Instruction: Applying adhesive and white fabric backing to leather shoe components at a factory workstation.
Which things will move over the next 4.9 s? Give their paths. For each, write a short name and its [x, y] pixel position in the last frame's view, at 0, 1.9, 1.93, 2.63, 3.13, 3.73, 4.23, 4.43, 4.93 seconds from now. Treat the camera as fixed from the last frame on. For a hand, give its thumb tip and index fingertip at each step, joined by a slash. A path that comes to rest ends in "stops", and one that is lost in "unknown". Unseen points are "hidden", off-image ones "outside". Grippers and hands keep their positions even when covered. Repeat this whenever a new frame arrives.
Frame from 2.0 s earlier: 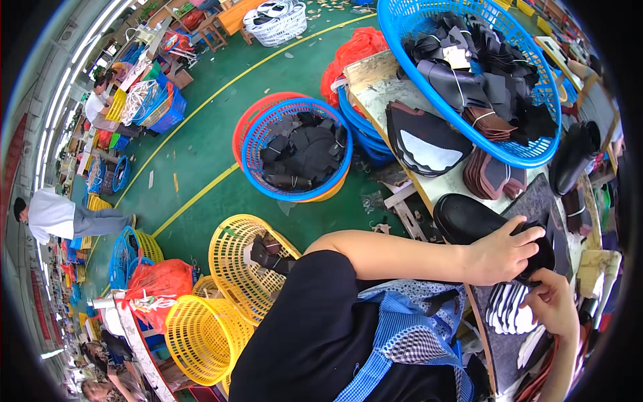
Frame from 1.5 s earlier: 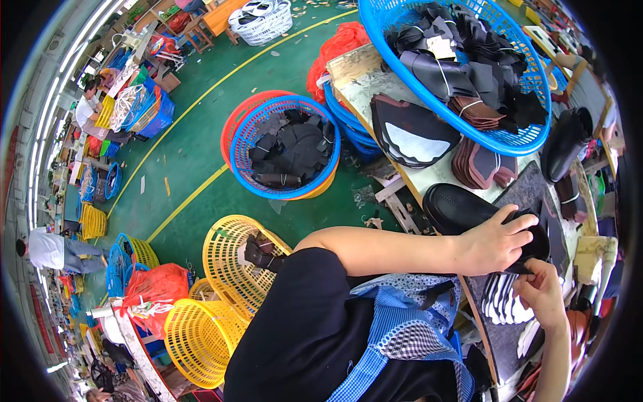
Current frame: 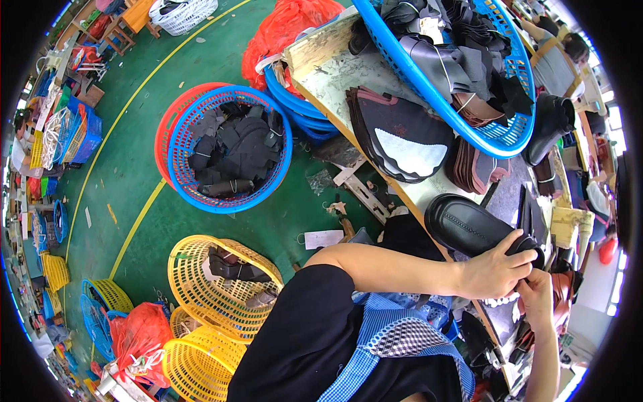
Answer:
black ankle boot: [474, 229] [465, 224] [465, 224] [485, 236] [479, 226] [472, 213] [487, 227] [497, 238] [498, 235]
left hand: [509, 289]/[512, 275] [488, 275]/[496, 268] [487, 274]/[495, 267] [491, 268]/[498, 257] [495, 267]/[501, 251] [494, 278]/[499, 263] [503, 262]/[505, 247] [517, 252]/[520, 237] [521, 246]/[525, 234]
right hand: [521, 280]/[514, 284] [501, 282]/[497, 281] [502, 283]/[498, 283] [482, 339]/[484, 343] [515, 266]/[519, 259] [521, 277]/[525, 273] [530, 259]/[528, 253] [543, 240]/[540, 231] [531, 251]/[536, 234]

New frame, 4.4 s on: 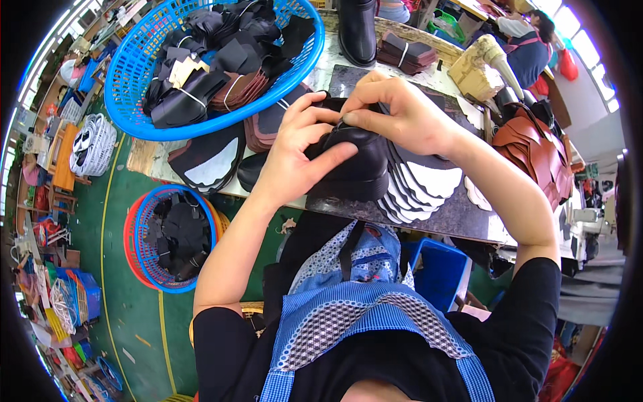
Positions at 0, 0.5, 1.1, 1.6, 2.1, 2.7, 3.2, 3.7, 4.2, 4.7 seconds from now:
black ankle boot: [337, 161] [338, 157] [340, 151] [341, 173] stops
yellowish glue pot: [476, 72] [476, 72] [476, 72] [473, 74] [463, 77] [465, 71] [463, 76] stops
cone-shaped glue pot cap: [500, 64] [500, 64] [500, 64] [493, 64] [480, 71] [477, 79] [474, 79] [493, 32] [473, 40] [475, 38]
left hand: [352, 157]/[341, 141] [348, 149]/[344, 135] [337, 152]/[331, 146] [345, 233]/[322, 196] [355, 83]/[360, 64] [413, 76]/[432, 60] [436, 69]/[458, 54] [438, 64]/[455, 50] [421, 64]/[435, 52] [365, 65]/[378, 43]
right hand: [352, 121]/[348, 117] [366, 140]/[358, 121] [433, 106]/[439, 72] [495, 78]/[501, 75] [484, 69]/[480, 62] [492, 75]/[484, 41] [474, 60]/[466, 60] [502, 17]/[496, 23] [460, 17]/[474, 37] [473, 83]/[469, 70]

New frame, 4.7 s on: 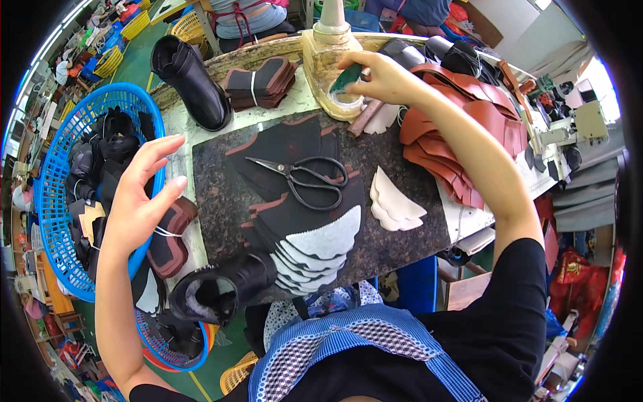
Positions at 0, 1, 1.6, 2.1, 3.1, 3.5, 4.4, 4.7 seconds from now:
black ankle boot: [223, 289] [223, 289] [223, 289] [233, 279] [249, 275] [229, 283] [237, 284] [231, 283]
green glue brush: [348, 78] [362, 67] [376, 63] [389, 99] [311, 347] [307, 355] [374, 69] [362, 80]
left hand: [182, 184]/[186, 143] [161, 307]/[149, 281] [164, 314]/[153, 292] [216, 307]/[213, 287] [231, 301]/[231, 299] [239, 305]/[239, 303] [227, 304]/[226, 305] [222, 310]/[219, 311]
right hand: [350, 79]/[342, 62] [356, 63]/[361, 55] [375, 54]/[377, 61] [410, 83]/[385, 88] [305, 368]/[262, 314] [306, 363]/[266, 326] [373, 55]/[379, 66] [358, 70]/[365, 77]

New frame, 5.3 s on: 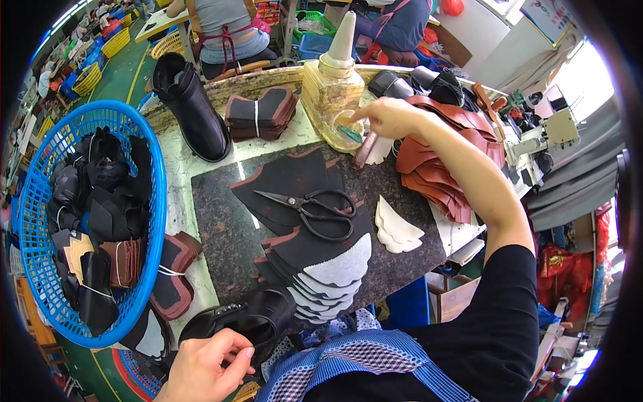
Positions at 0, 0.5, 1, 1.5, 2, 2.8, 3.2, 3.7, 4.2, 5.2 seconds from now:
black ankle boot: [249, 320] [247, 320] [249, 319] [247, 318] [246, 319] [252, 324] [258, 320] [231, 328] [235, 329] [243, 324]
green glue brush: [350, 133] [347, 134] [363, 118] [350, 114] stops
left hand: [249, 354]/[245, 353] [247, 354]/[242, 353] [249, 353]/[245, 352] [248, 354]/[245, 352] [246, 352]/[243, 351] [245, 337]/[244, 342] [247, 333]/[244, 336] [256, 337]/[252, 335] [263, 345]/[258, 342] [254, 332]/[252, 332]
right hand: [375, 124]/[350, 118] [372, 134]/[346, 118] [364, 120]/[360, 107] [352, 113]/[351, 107] [358, 141]/[348, 116] [368, 145]/[353, 130] [382, 296]/[310, 240] [327, 341]/[294, 330] [334, 358]/[295, 343] [317, 321]/[282, 325]

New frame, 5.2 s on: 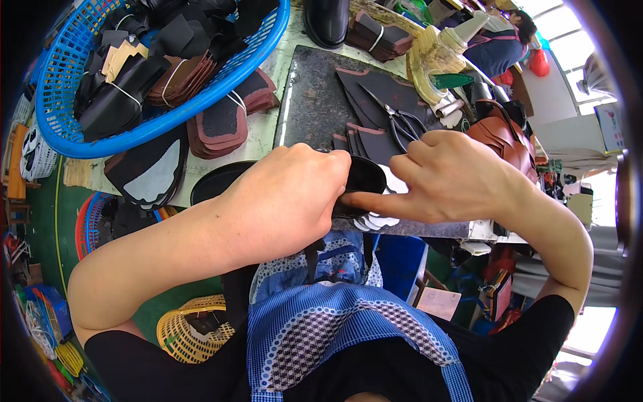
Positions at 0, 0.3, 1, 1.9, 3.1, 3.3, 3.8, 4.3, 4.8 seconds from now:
black ankle boot: [311, 181] [321, 181] [327, 183] [339, 186] [337, 174] [337, 174] [327, 174] [300, 187] [342, 180]
left hand: [334, 187]/[326, 190] [334, 188]/[327, 191] [335, 207]/[323, 203] [335, 190]/[321, 201] [335, 183]/[322, 188] [335, 181]/[323, 187] [336, 182]/[322, 184] [338, 204]/[324, 200] [333, 185]/[320, 186]
right hand: [406, 201]/[368, 191] [400, 193]/[361, 192] [442, 105]/[431, 81] [479, 126]/[453, 86] [414, 206]/[365, 190] [413, 208]/[377, 195] [402, 223]/[373, 198] [407, 236]/[375, 208] [421, 200]/[368, 192]

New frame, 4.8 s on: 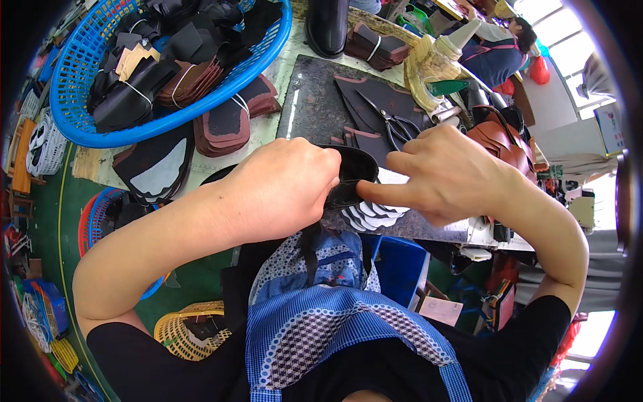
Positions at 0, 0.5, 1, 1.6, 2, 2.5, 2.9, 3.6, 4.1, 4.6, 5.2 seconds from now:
black ankle boot: [337, 176] [335, 177] [340, 182] [298, 188] [300, 190] [324, 181] [322, 179] [318, 178] [321, 178] [325, 181] [325, 186]
left hand: [328, 181]/[316, 182] [328, 182]/[316, 185] [331, 191]/[321, 189] [318, 228]/[318, 222] [317, 233]/[321, 227] [312, 199]/[317, 195] [308, 206]/[336, 165] [323, 210]/[327, 182] [317, 197]/[319, 193] [314, 201]/[316, 198] [320, 199]/[317, 187]
right hand: [414, 196]/[362, 187] [431, 217]/[372, 194] [437, 225]/[385, 182] [388, 255]/[352, 227] [388, 248]/[355, 223] [410, 231]/[398, 165] [403, 215]/[434, 137] [382, 190]/[409, 104] [378, 187]/[390, 105] [380, 193]/[374, 110] [383, 200]/[390, 110]

